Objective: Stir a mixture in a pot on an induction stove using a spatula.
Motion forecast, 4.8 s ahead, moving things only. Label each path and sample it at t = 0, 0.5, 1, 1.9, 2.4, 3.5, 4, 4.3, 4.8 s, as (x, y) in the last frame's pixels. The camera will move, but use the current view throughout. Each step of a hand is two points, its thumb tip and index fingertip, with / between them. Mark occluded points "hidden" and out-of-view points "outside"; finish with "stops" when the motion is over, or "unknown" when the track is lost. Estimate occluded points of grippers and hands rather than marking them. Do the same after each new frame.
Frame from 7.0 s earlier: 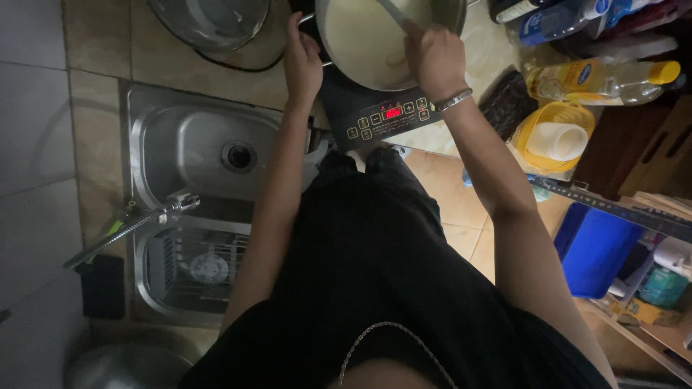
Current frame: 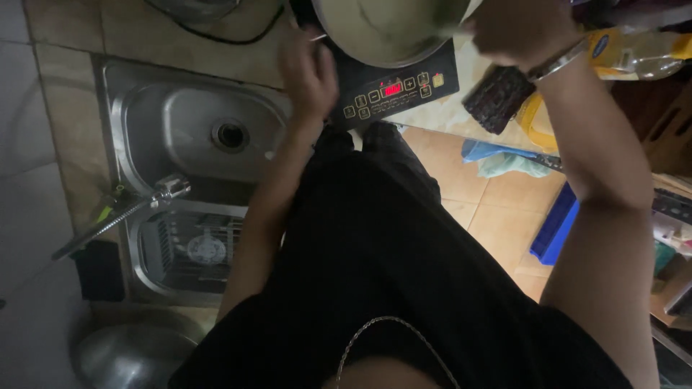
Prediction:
pale blue-grey spatula: (467, 13) (464, 19) (445, 19) (407, 18) (451, 38) (415, 77) (463, 36) (417, 73) (400, 75)
steel pot with handles: (387, 13) (387, 13) (387, 13) (379, 21) (382, 31) (388, 39) stops
left hand: (331, 52)/(323, 39) (420, 113)/(433, 87) (436, 112)/(452, 83) outside/(299, 10) (280, 20)/(301, 35) (289, 31)/(307, 49) (290, 31)/(307, 44) (294, 28)/(308, 25) (295, 29)/(309, 29)
right hand: (483, 32)/(463, 26) (490, 27)/(498, 33) (444, 23)/(456, 22) (421, 39)/(414, 23) (471, 71)/(465, 58) (439, 98)/(435, 92) (478, 58)/(476, 50) (443, 89)/(442, 89) (423, 99)/(420, 90)

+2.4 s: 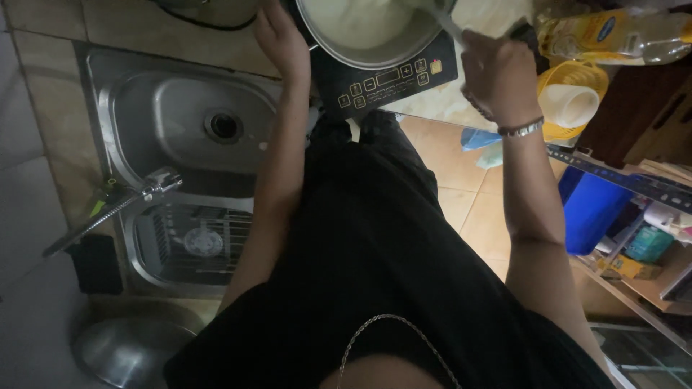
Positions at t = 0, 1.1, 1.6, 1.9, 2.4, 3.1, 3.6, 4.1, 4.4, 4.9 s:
pale blue-grey spatula: (446, 22) (409, 64) (458, 19) (410, 59) (393, 62) (469, 17) (391, 64) (378, 63) (380, 52) (376, 41)
left hand: (267, 6)/(289, 21) (276, 18)/(296, 36) (277, 18)/(296, 32) (280, 15)/(296, 11) (282, 16)/(297, 16) (289, 14)/(303, 10) (287, 12)/(301, 18) (282, 15)/(298, 15) (283, 16)/(294, 8) (282, 17)/(296, 13)
right hand: (467, 56)/(460, 43) (434, 86)/(430, 79) (474, 42)/(471, 34) (437, 77)/(437, 76) (417, 87)/(414, 78) (482, 42)/(479, 33) (422, 88)/(421, 84) (407, 79)/(394, 90) (406, 65)/(396, 86) (402, 73)/(400, 55)

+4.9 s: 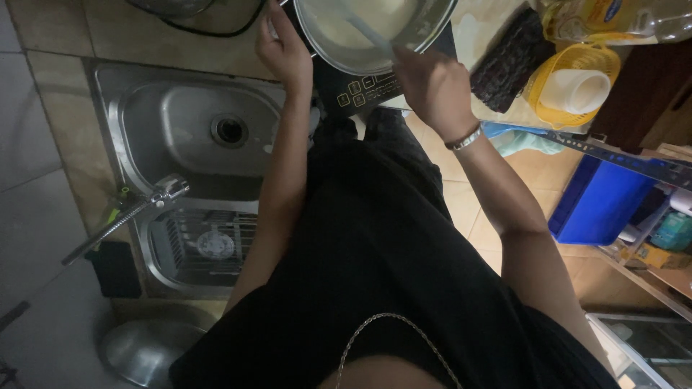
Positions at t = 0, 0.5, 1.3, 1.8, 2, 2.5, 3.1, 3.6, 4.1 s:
pale blue-grey spatula: (370, 33) (415, 57) (379, 39) (386, 47) (378, 37) (398, 48) (379, 19) (373, 38) (457, 10)
right hand: (399, 65)/(396, 47) (449, 88)/(446, 78) (412, 78)/(410, 57) (416, 80)/(411, 63) (409, 74)/(406, 55) (430, 80)/(427, 64) (408, 55)/(404, 37) (401, 70)/(400, 55) (458, 19)/(459, 7)

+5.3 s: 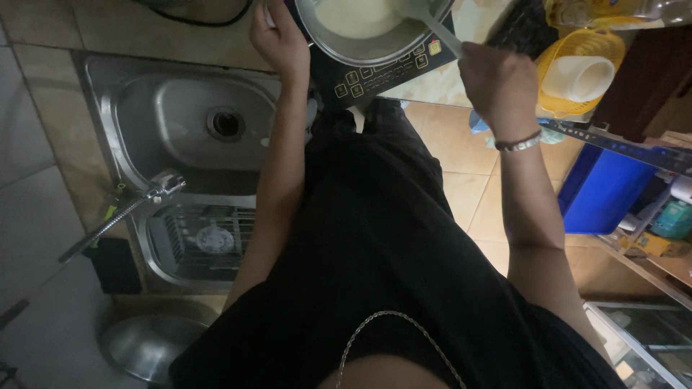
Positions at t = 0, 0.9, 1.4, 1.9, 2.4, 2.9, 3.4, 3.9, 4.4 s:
pale blue-grey spatula: (437, 27) (414, 44) (362, 52) (373, 45) (430, 24) (468, 10) (458, 21) (447, 20) (429, 28)
left hand: (271, 3)/outside (270, 7)/outside (269, 8)/outside (270, 6)/outside (270, 7)/outside (270, 7)/outside (269, 8)/outside (271, 10)/(283, 2) (271, 11)/outside
right hand: (468, 62)/(464, 53) (442, 68)/(442, 67) (392, 79)/(387, 71) (400, 75)/(397, 59) (456, 58)/(455, 49) (475, 30)/(471, 17) (487, 65)/(484, 49) (465, 50)/(460, 36) (461, 56)/(458, 47)

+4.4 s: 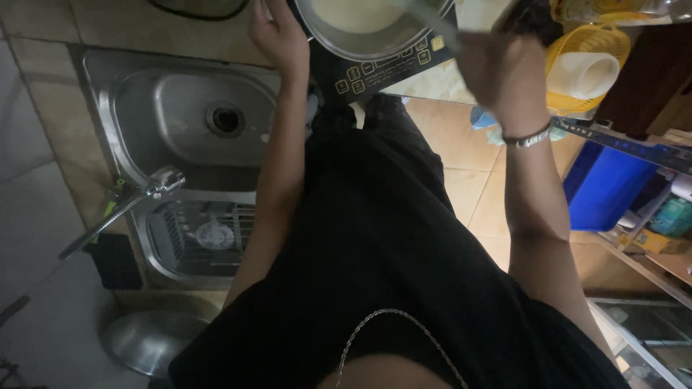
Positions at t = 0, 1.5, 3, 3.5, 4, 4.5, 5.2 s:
pale blue-grey spatula: (432, 21) (392, 47) (408, 46) (410, 45) (413, 44) (416, 43) (370, 32)
right hand: (465, 51)/(461, 41) (419, 71)/(416, 71) (434, 68)/(431, 61) (487, 22)/(487, 26) unknown

